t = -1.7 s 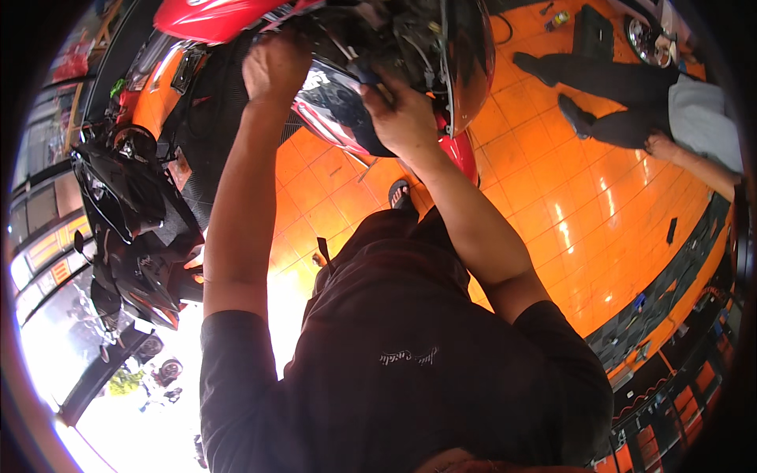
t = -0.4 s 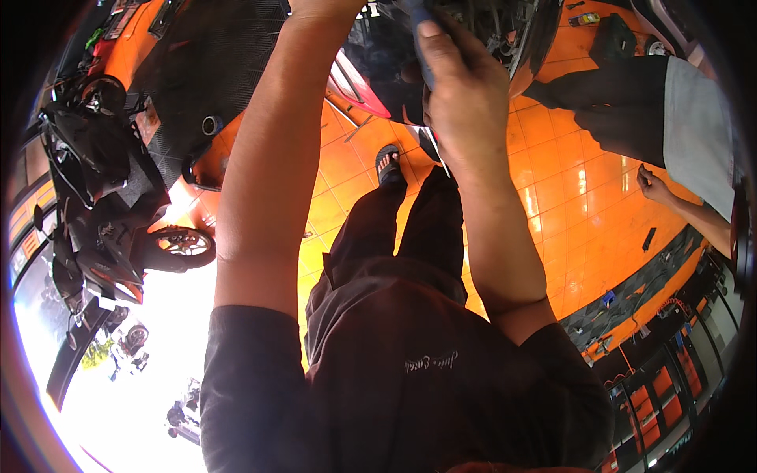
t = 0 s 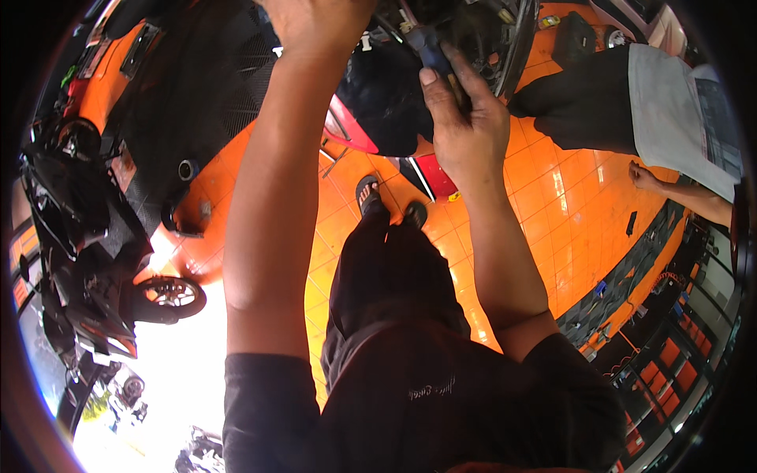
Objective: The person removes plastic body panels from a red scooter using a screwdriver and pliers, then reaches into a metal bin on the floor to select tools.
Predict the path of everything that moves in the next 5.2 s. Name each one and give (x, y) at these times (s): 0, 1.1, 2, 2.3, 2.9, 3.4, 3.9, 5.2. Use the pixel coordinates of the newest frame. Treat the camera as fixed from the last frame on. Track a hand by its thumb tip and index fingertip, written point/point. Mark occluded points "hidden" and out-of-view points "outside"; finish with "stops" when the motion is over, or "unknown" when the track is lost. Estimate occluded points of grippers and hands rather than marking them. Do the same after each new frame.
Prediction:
blue-handled screwdriver: (426, 50) (517, 173) (462, 252) (488, 224) (537, 212) (542, 223) (530, 224) (509, 206)
left hand: outside (263, 119)/(258, 120) (356, 230)/(360, 224) (371, 231)/(371, 229) (441, 197)/(433, 191) (432, 177)/(430, 193) (444, 180)/(437, 184) (416, 216)/(417, 214)
right hand: (424, 75)/(441, 47) (526, 197)/(523, 178) (473, 265)/(472, 253) (500, 237)/(498, 224) (544, 215)/(545, 220) (546, 222)/(546, 230) (533, 223)/(534, 231) (510, 206)/(516, 217)

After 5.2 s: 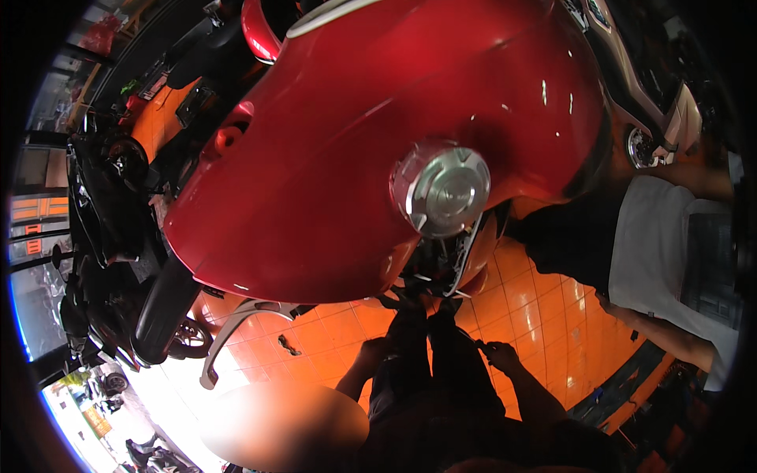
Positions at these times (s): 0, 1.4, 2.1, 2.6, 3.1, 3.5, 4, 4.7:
blue-handled screwdriver: (480, 344) (475, 332) (394, 298) (365, 302) (352, 309) (358, 290) (346, 288) (351, 279)
left hand: (392, 347)/(395, 344) (415, 252)/(435, 248) (368, 192)/(371, 180) (342, 226)/(345, 206) (313, 178)/(321, 162) (264, 196)/(285, 196) (315, 186)/(329, 168) (325, 160)/(332, 136)
right hand: (479, 346)/(486, 353) (482, 359)/(493, 341) (397, 299)/(405, 268) (361, 312)/(356, 304) (367, 314)/(352, 308) (386, 309)/(363, 301) (351, 312)/(352, 286) (352, 303)/(350, 286)

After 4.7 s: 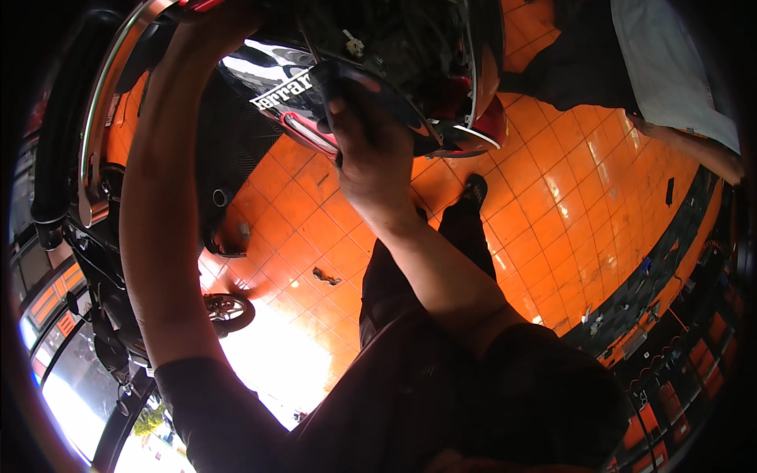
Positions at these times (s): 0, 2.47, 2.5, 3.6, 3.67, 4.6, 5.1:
blue-handled screwdriver: (324, 77) (382, 55) (377, 52) (358, 52) (359, 50) (394, 38) (506, 253)
left hand: outside (339, 10)/(353, 29) (339, 11)/(354, 30) (251, 57)/(270, 62) (252, 56)/(270, 58) (245, 16)/(230, 14) (293, 237)/(299, 242)
right hand: (335, 105)/(329, 94) (444, 78)/(422, 91) (441, 78)/(416, 94) (381, 88)/(376, 50) (388, 78)/(388, 49) (408, 33)/(403, 47) (508, 257)/(513, 263)

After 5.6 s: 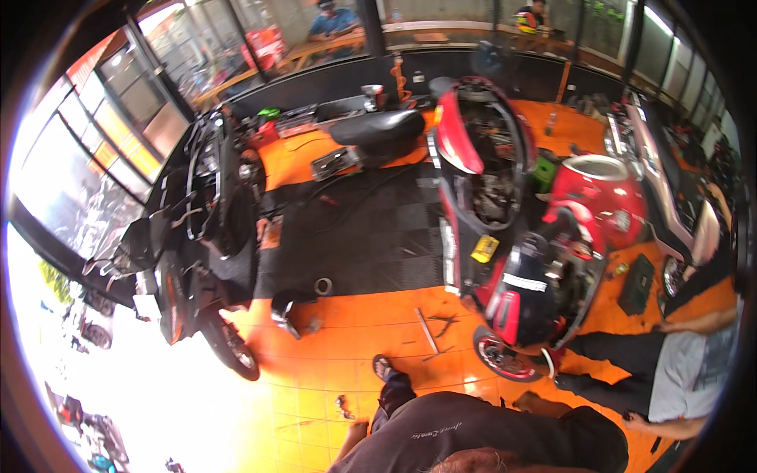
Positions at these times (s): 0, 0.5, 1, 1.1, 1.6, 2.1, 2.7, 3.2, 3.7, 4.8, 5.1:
blue-handled screwdriver: (476, 373) (409, 294) (390, 214) (389, 205) (385, 174) (382, 149) (331, 115) (304, 118) (312, 111) (306, 131) (309, 130)
left hand: (374, 399)/(374, 405) (283, 332)/(287, 334) (300, 294)/(302, 299) (280, 248)/(284, 254) (268, 204)/(269, 211) (268, 177)/(269, 183) (268, 160)/(268, 165) (260, 119)/(260, 123) (278, 118)/(277, 122) (329, 132)/(330, 133) (324, 131)/(323, 130)
right hand: (511, 400)/(515, 406) (408, 297)/(417, 302) (403, 213)/(411, 220) (404, 159)/(408, 167) (390, 225)/(392, 232) (380, 151)/(378, 155) (333, 112)/(336, 115) (304, 118)/(302, 118) (310, 108)/(316, 112) (303, 128)/(305, 131) (305, 127)/(306, 131)

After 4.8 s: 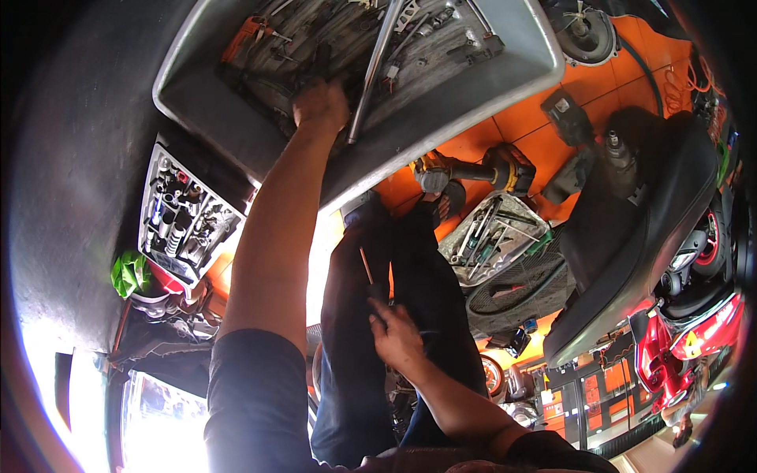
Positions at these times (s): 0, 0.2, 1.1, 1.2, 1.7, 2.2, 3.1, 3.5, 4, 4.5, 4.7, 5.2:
blue-handled screwdriver: (374, 290) (380, 284) (370, 287) (370, 286) (365, 285) (359, 281) (361, 279) (362, 282) (368, 299) (362, 286) (365, 285) (360, 289)
long chrome pipe: (374, 65) (374, 65) (374, 65) (374, 65) (374, 65) (381, 54) (425, 76) stops
orange glue gun: (242, 39) (242, 39) (242, 39) (242, 39) (242, 39) (242, 39) (247, 32) (242, 38) outside outside stops
left hand: (336, 103)/(330, 90) (290, 100)/(277, 91) (364, 135)/(354, 110) (365, 135)/(354, 111) (369, 113)/(349, 94) (362, 73)/(344, 51) (275, 42)/(230, 38) (285, 27)/(250, 40) (484, 55)/(453, 16) (256, 72)/(233, 74) (264, 57)/(253, 68) (395, 54)/(385, 41)
right hand: (375, 318)/(374, 298) (376, 315)/(377, 294) (370, 318)/(371, 296) (370, 318)/(371, 295) (363, 317)/(365, 296) (357, 316)/(361, 294) (356, 317)/(360, 291) (361, 319)/(362, 296) (365, 314)/(368, 293) (361, 316)/(363, 292) stops

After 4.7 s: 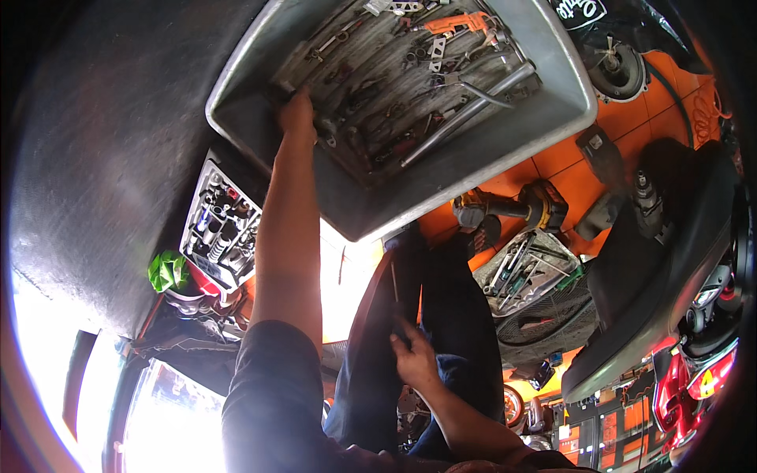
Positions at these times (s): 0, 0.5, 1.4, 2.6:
green-handled pliers: hidden (435, 97) (423, 66) (423, 66)
left hand: (310, 87)/(300, 95) (434, 95)/(425, 79) (401, 174)/(397, 157) (405, 132)/(400, 129)

